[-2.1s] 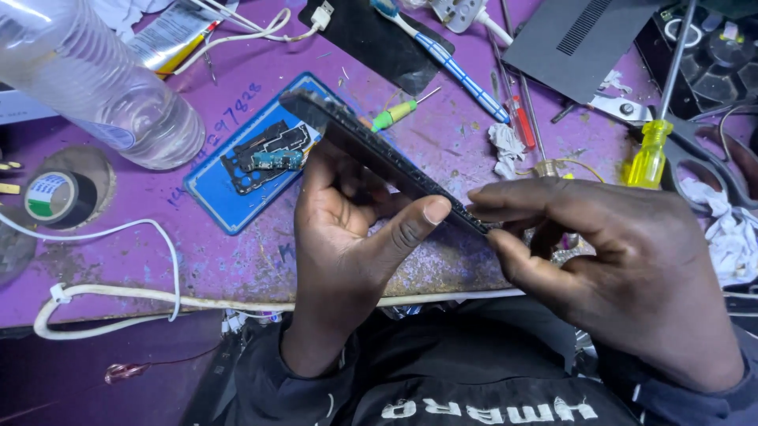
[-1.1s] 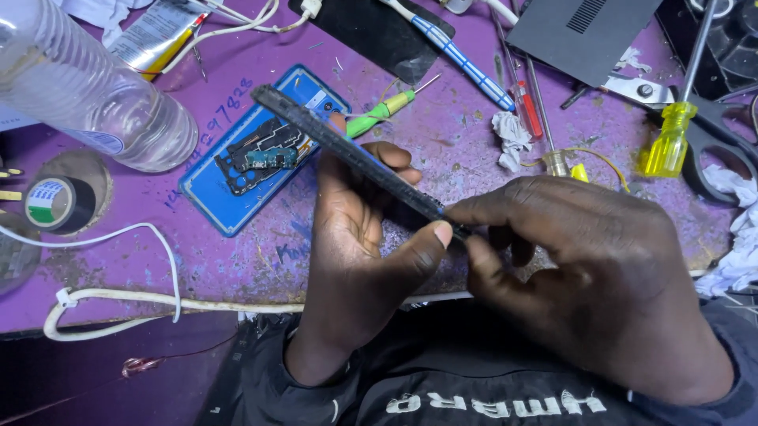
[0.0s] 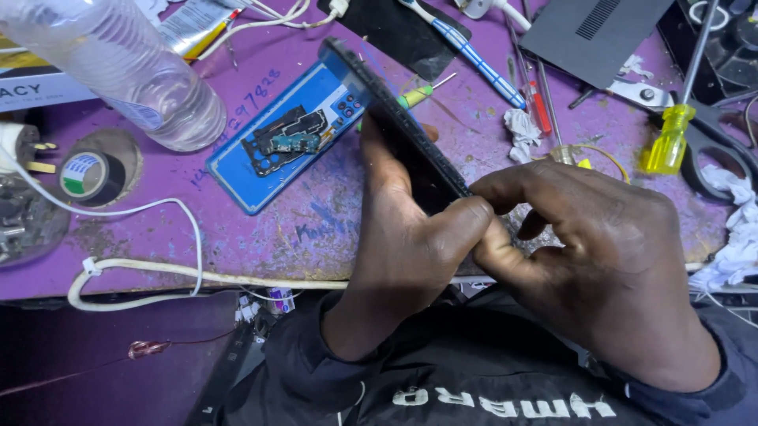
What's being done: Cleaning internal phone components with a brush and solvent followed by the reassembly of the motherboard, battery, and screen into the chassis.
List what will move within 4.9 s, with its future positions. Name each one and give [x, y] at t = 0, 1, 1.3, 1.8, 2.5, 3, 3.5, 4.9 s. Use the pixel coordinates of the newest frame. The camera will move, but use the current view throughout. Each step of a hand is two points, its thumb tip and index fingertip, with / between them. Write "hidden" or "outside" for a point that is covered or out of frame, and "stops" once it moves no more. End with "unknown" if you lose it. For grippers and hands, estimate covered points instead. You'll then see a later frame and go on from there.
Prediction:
black smartphone body with screen: [409, 136] [400, 126] [399, 124] [399, 122] [595, 102] [540, 187] [545, 152] [566, 137]
left hand: [472, 206]/[421, 101] [470, 179]/[428, 98] [474, 184]/[424, 100] [462, 171]/[435, 123] [410, 162]/[399, 107] [551, 236]/[561, 107] [565, 188]/[565, 98] [565, 164]/[577, 101]
right hand: [487, 208]/[479, 205] [493, 209]/[480, 188] [500, 207]/[485, 178] [497, 208]/[502, 170] [748, 64]/outside [585, 175]/[573, 133] [582, 156]/[652, 125] [599, 146]/[658, 105]

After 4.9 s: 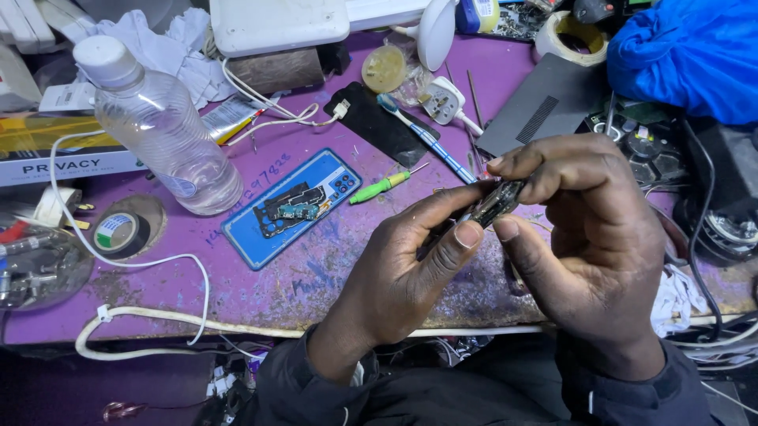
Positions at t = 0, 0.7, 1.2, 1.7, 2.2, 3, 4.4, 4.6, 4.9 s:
black smartphone body with screen: [483, 213] [488, 194] [476, 189] [467, 190] [463, 203] [439, 214] [259, 261] stops
black plastic sheet with gold logo: [379, 124] [379, 124] [379, 124] [379, 124] [379, 124] [379, 124] [360, 116] [364, 107] [370, 85]
left hand: [476, 230]/[496, 190] [459, 219]/[480, 178] [449, 218]/[470, 175] [438, 225]/[462, 178] [436, 241]/[460, 183] [411, 264]/[438, 182] [198, 295]/[306, 235] [198, 295]/[303, 233] [202, 289]/[306, 233]
right hand: [501, 219]/[532, 196] [482, 205]/[520, 185] [467, 201]/[501, 180] [457, 216]/[536, 149] [461, 238]/[535, 166] [500, 245]/[567, 171] [397, 137]/[404, 134] [398, 118]/[408, 120] [416, 72]/[424, 75]

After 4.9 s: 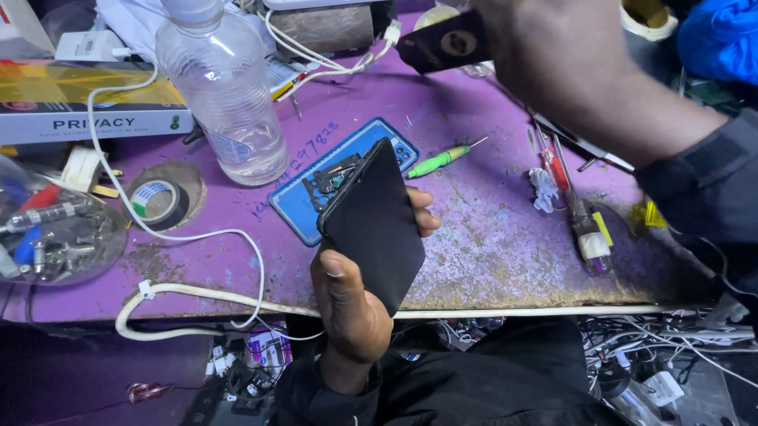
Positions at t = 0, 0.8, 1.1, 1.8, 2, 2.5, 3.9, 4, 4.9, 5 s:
black smartphone body with screen: [374, 226] [383, 240] [426, 239] [480, 250] [460, 244] [481, 281] [535, 254] [535, 255] [564, 249] [568, 250]
black plastic sheet with gold logo: [452, 43] [550, 83] [591, 126] [556, 197] [568, 194] [576, 223] [680, 239] [677, 239] [677, 297] [682, 302]
left hand: [327, 260]/[409, 202] [332, 269]/[413, 207] [375, 241]/[470, 227] [445, 238]/[517, 250] [418, 229]/[495, 217] [436, 273]/[519, 256] [508, 251]/[559, 246] [510, 252]/[562, 245] [555, 285]/[572, 241] [561, 289]/[570, 239]
right hand: [498, 32]/[507, 35] [596, 28]/[613, 28] [659, 71]/[673, 54] [671, 175]/[641, 157] [715, 144]/[689, 141] [618, 258]/[613, 234] [624, 229]/[590, 193] [616, 231]/[583, 195] [625, 265]/[598, 217] [628, 262]/[603, 216]

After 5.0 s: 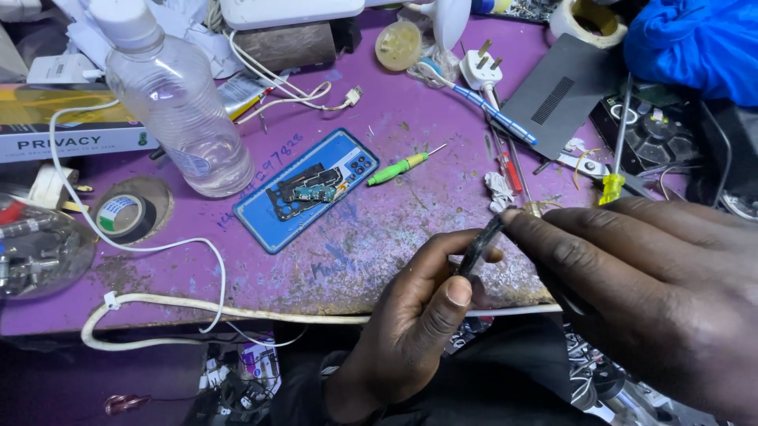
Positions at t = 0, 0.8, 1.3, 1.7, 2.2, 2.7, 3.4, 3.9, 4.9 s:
black smartphone body with screen: [480, 248] [499, 265] [494, 266] [491, 267] [489, 271] [487, 265] [492, 267] [486, 268] [486, 283]
black plastic sheet with gold logo: [566, 293] hidden hidden [598, 315] [601, 308] [596, 214] hidden hidden hidden
left hand: [461, 284]/[494, 238] [484, 305]/[497, 252] [485, 300]/[493, 251] [480, 299]/[493, 252] [471, 292]/[495, 251] [473, 293]/[497, 250] [479, 295]/[494, 256] [456, 298]/[486, 253] [460, 319]/[490, 266]
right hand: [531, 258]/[507, 216] [555, 302]/[521, 249] [551, 293]/[513, 247] [544, 285]/[519, 249] [533, 285]/[513, 256] [523, 282]/[512, 251] [548, 272]/[512, 250] [535, 261]/[516, 233] [547, 292]/[520, 254]

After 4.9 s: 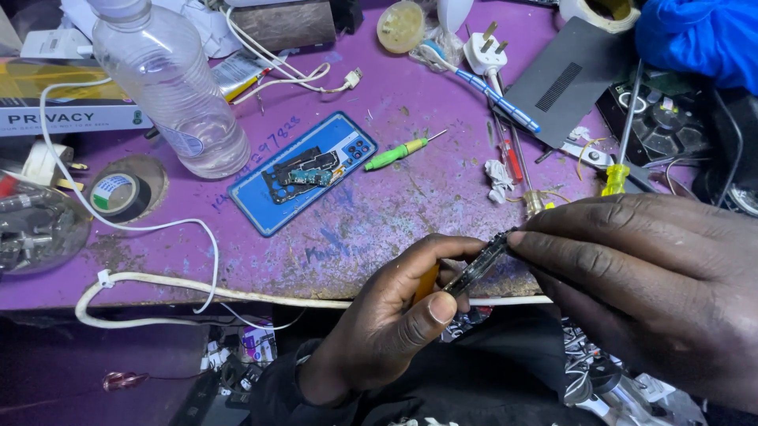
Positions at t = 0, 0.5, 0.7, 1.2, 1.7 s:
left hand: [446, 299]/[484, 249] [458, 313]/[489, 248] [467, 316]/[486, 248] [474, 308]/[485, 253] [466, 295]/[487, 253]
right hand: [538, 275]/[512, 235] [543, 291]/[518, 244] [545, 286]/[523, 243] [535, 298]/[516, 254] [535, 288]/[505, 249]

